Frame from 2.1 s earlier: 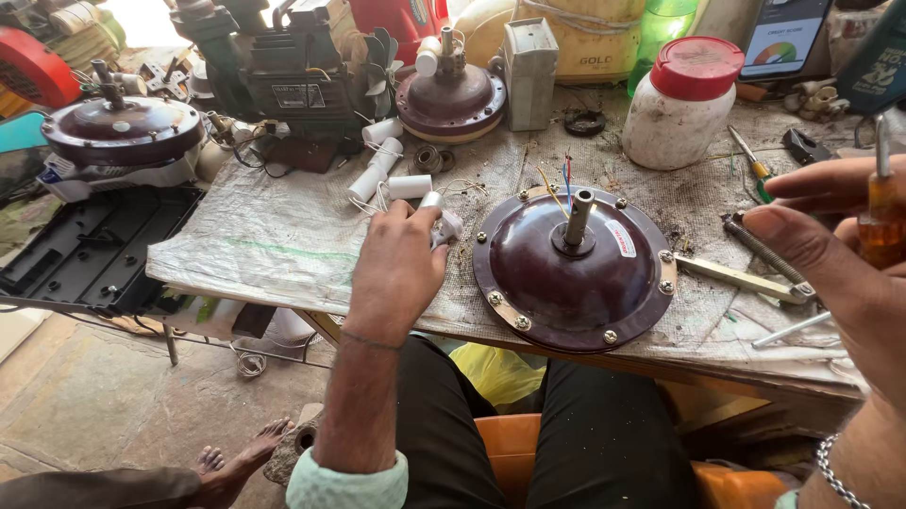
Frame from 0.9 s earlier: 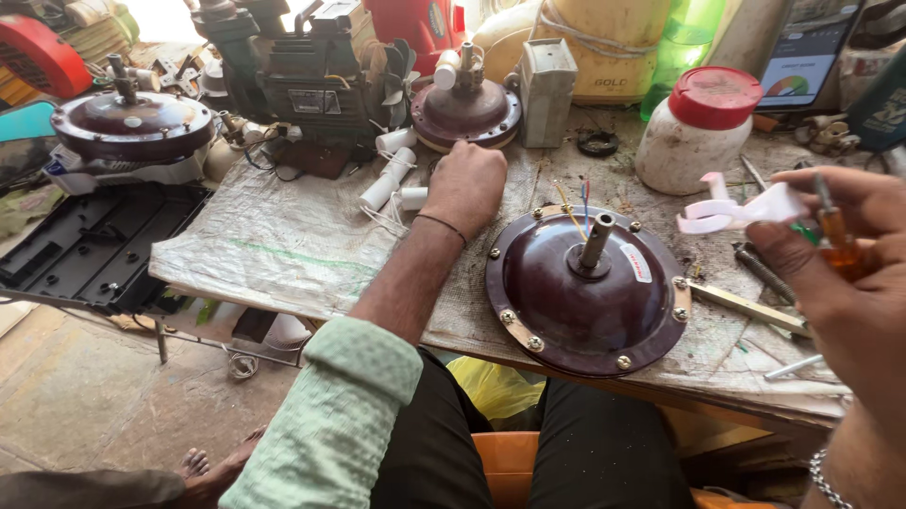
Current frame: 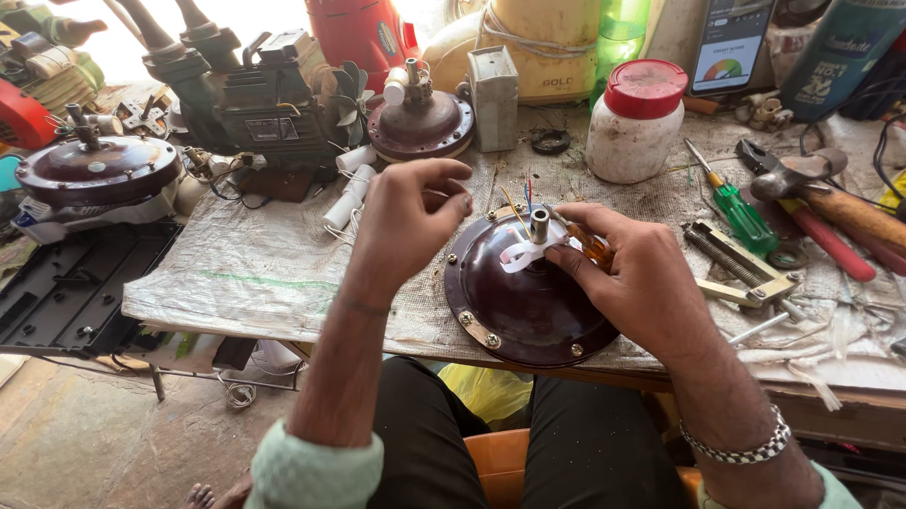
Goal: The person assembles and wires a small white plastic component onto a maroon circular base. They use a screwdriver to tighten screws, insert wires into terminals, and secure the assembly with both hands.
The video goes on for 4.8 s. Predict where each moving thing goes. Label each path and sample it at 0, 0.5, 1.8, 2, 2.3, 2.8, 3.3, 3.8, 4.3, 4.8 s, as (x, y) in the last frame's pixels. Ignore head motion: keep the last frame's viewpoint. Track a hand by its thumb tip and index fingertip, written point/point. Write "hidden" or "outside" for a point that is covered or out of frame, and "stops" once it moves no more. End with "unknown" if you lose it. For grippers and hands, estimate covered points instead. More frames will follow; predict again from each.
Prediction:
white plastic clip with terminal block: (534, 247) (552, 250) (544, 226) (540, 227) (536, 229) (529, 234) stops
orange-handled screwdriver: (587, 243) (635, 237) (624, 219) (611, 221) (591, 228) (577, 241) (568, 243) (552, 248) (541, 254) (531, 257)
left hand: (468, 198)/(470, 167) (559, 279)/(537, 226) (542, 247)/(531, 215) (537, 244)/(528, 212) (537, 243)/(528, 212) (529, 246)/(524, 220) (527, 247)/(518, 221) (523, 246)/(517, 224) (519, 250)/(511, 219) (514, 252)/(532, 205)
right hand: (552, 254)/(558, 211) (577, 247)/(604, 216) (591, 246)/(586, 228) (577, 248)/(572, 227) (567, 249)/(566, 226) (551, 254)/(547, 229) (548, 247)/(545, 228) (542, 255)/(541, 231) (532, 256)/(537, 235) (528, 249)/(536, 230)

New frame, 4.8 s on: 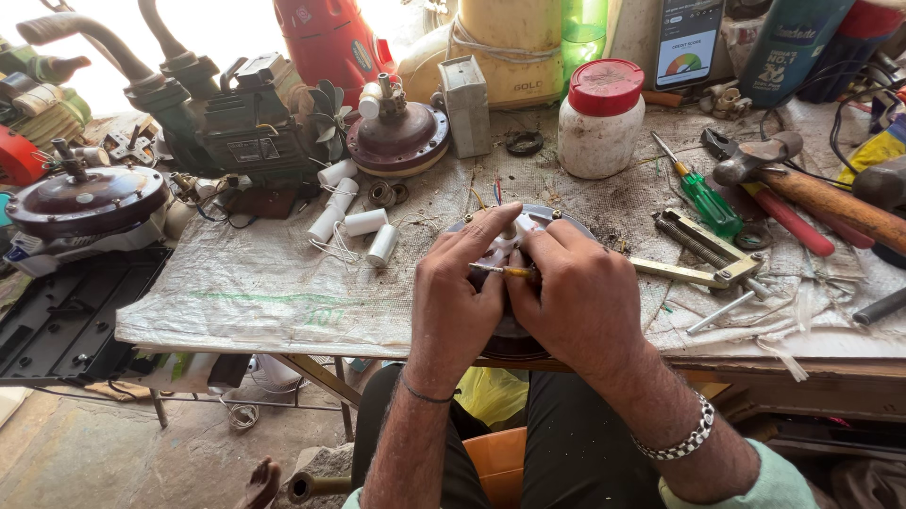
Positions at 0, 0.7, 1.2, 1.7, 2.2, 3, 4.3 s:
orange-handled screwdriver: (518, 273) (595, 285) (579, 278) (559, 275) (559, 285) (547, 277) (539, 275)
left hand: (494, 266)/(515, 199) (523, 251)/(514, 202) (518, 251)/(510, 202) (517, 255)/(510, 207) (511, 256)/(505, 209) (509, 257)/(504, 213) (505, 259)/(500, 217)
right hand: (513, 261)/(523, 235) (579, 296)/(581, 259) (563, 294)/(568, 258) (562, 287)/(570, 264) (548, 289)/(558, 268) (543, 289)/(551, 265) (537, 294)/(544, 275)

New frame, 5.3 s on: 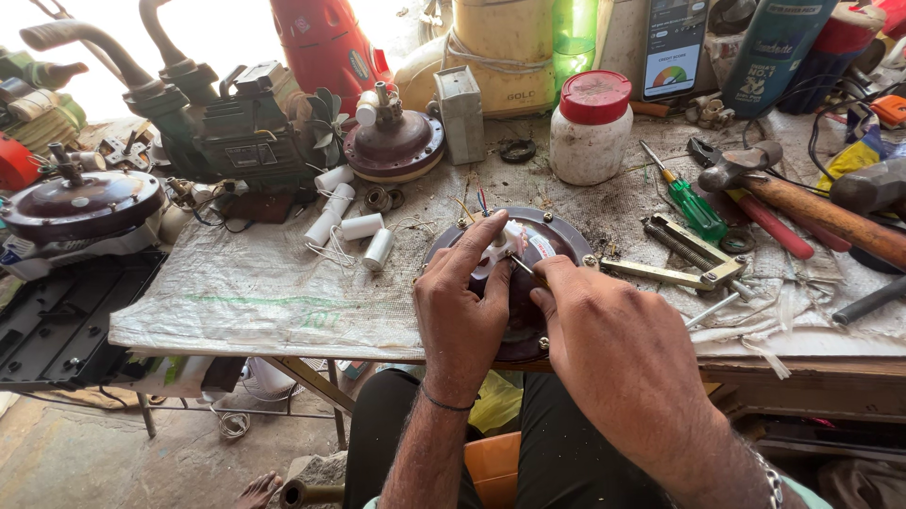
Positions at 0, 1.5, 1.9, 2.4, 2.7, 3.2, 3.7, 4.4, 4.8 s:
orange-handled screwdriver: (539, 279) (527, 276) (530, 275) (528, 277) (533, 276) (548, 289) (548, 288) (538, 275) (524, 266)
right hand: (539, 299)/(548, 271) (531, 300)/(538, 279) (530, 301)/(542, 270) (526, 295)/(542, 273) (538, 293)/(543, 275) (525, 289)/(546, 271) (532, 291)/(547, 267) (529, 280)/(546, 267) (547, 301)/(531, 265)

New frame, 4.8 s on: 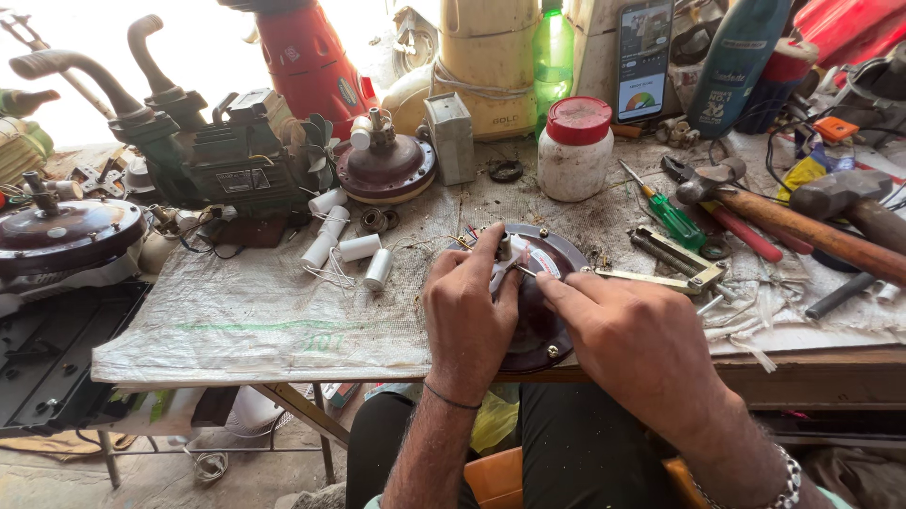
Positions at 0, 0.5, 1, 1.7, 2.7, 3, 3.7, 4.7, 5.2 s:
white plastic clip with terminal block: (505, 262) (510, 259) (508, 259) (506, 258) (505, 255) (501, 257) (493, 271) (491, 233) (491, 233)
orange-handled screwdriver: (539, 279) (537, 278) (537, 274) (544, 280) (531, 275) (525, 274) (574, 273) (578, 233) (673, 189)
white cylindrical capacitor: (360, 247) (360, 247) (360, 247) (360, 247) (360, 247) (360, 247) (360, 247) (360, 247) (344, 233)
left hand: (516, 270)/(497, 224) (517, 267)/(497, 222) (517, 267)/(497, 220) (513, 269)/(493, 219) (511, 271)/(491, 223) (507, 271)/(490, 222) (513, 288)/(463, 223) (348, 286)/(311, 255) (335, 241)/(336, 206)
right hand: (564, 311)/(545, 278) (559, 308)/(548, 282) (557, 307)/(544, 279) (554, 307)/(553, 282) (557, 312)/(537, 274) (549, 308)/(530, 273) (553, 280)/(559, 249) (542, 227)/(538, 200) (621, 194)/(625, 167)

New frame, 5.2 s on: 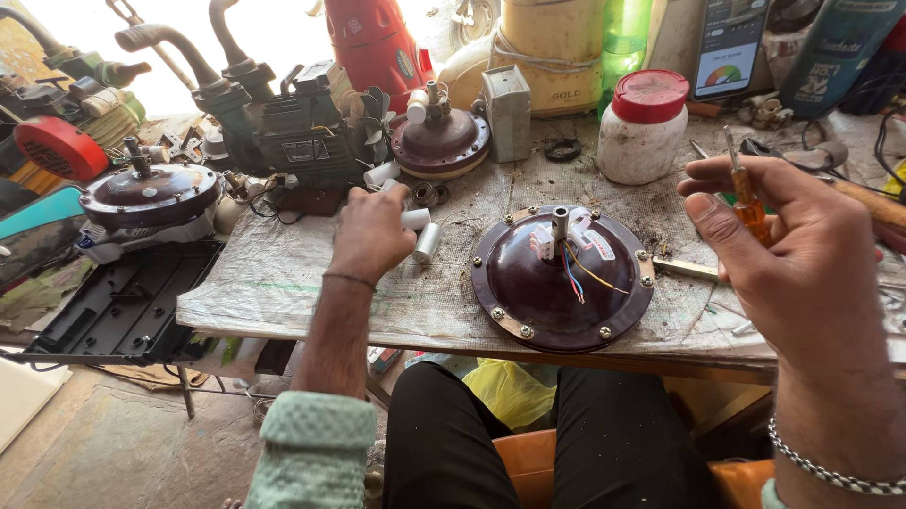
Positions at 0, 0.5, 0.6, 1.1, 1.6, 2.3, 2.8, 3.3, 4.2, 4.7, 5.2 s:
white plastic clip with terminal block: (559, 235) (559, 235) (559, 235) (559, 235) (562, 223) (557, 224) (555, 225) (540, 236) (543, 242) (553, 249) (553, 249)
orange-handled screwdriver: (747, 201) (747, 220) (687, 258) (692, 232) (657, 212) (637, 235) (614, 231) (676, 227) (720, 207) (771, 245) (771, 245)
white cylindrical capacitor: (412, 219) (431, 185) (517, 206) (643, 203) (599, 219) (588, 225) (570, 218) (567, 212) (536, 211) stops
left hand: (408, 228)/(410, 195) (436, 200)/(422, 142) (505, 236)/(502, 159) (588, 232)/(569, 159) (557, 217)/(563, 202) (559, 213)/(564, 193) (558, 219)/(560, 193) (541, 195)/(557, 173) (520, 218)/(522, 208) (516, 223)/(515, 212) (516, 232)/(532, 203)
right hand: (693, 203)/(699, 176) (675, 222)/(684, 187) (617, 249)/(629, 201) (621, 242)/(632, 195) (603, 236)/(611, 205) (588, 258)/(601, 204) (575, 241)/(589, 206) (620, 254)/(628, 220) (699, 229)/(708, 189) (590, 226)/(574, 211) (585, 230)/(574, 205)

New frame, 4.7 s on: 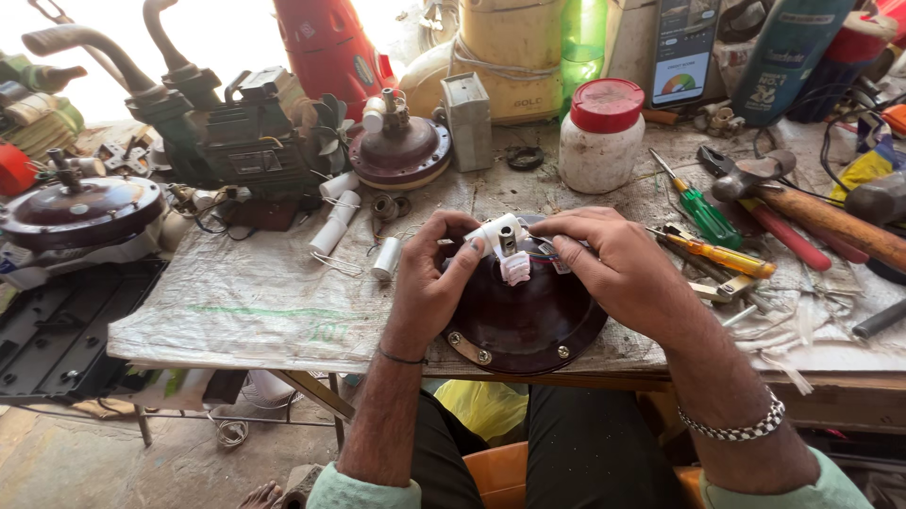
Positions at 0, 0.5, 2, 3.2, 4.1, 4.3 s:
left hand: (480, 242)/(479, 231) (481, 251)/(496, 220) (571, 214)/(577, 195) (565, 239)/(569, 233) (555, 231)/(562, 228) (555, 236)/(561, 231)
right hand: (555, 245)/(539, 228) (550, 248)/(539, 222) (589, 248)/(592, 229) (588, 242)/(576, 229) (582, 246)/(567, 235) (582, 245)/(567, 236)

